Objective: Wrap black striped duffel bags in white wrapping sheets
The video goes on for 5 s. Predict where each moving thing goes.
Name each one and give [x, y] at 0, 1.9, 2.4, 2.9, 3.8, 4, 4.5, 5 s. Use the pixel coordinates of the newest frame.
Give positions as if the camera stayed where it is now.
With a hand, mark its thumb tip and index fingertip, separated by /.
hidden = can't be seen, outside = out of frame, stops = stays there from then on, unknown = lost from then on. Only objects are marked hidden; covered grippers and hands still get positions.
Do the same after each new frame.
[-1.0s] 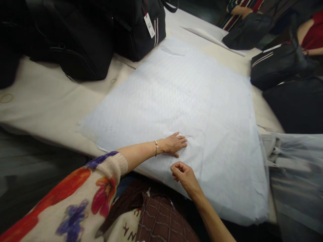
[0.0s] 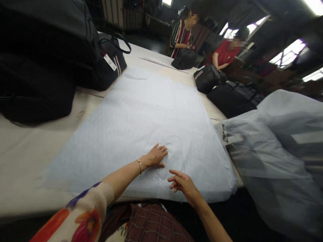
right hand: [174, 175]/[170, 173] [229, 135]/[229, 136] [231, 146]/[231, 147] unknown

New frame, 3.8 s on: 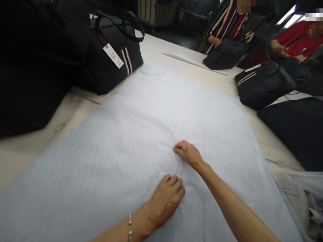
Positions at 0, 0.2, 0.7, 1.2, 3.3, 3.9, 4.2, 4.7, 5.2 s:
white wrapping sheet: [156, 148] [156, 148] [156, 148] [156, 148] [156, 148] [156, 148] [156, 112] [158, 110] [162, 109]
left hand: [182, 193]/[182, 192] [181, 193]/[182, 192] [179, 199]/[180, 192] [173, 192]/[182, 187] [188, 121]/[190, 114] [194, 106]/[194, 100] stops
right hand: [176, 150]/[175, 149] [177, 150]/[177, 136] [182, 148]/[179, 136] [283, 183]/[270, 176] [254, 139]/[250, 138] [192, 88]/[193, 87] [191, 89]/[194, 82] [198, 83]/[196, 85] [197, 80]/[200, 78]

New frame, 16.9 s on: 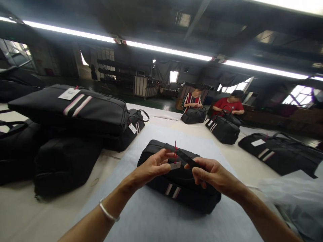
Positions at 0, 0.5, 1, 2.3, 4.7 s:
black striped duffel bag: [179, 178] [173, 176] [174, 172] [176, 166] [176, 183]
left hand: [173, 165]/[176, 152] [156, 149]/[155, 157] [159, 161]/[158, 156] [153, 231]/[160, 224] [136, 164]/[140, 162]
right hand: [191, 170]/[187, 172] [193, 193]/[197, 198] [204, 152]/[201, 156] [210, 146]/[209, 145] unknown

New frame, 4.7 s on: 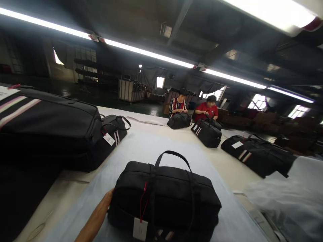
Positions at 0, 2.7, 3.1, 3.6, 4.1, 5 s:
black striped duffel bag: [164, 205] [156, 179] stops
white wrapping sheet: [161, 151] [158, 151] [161, 147] [169, 155] [158, 186] [165, 194]

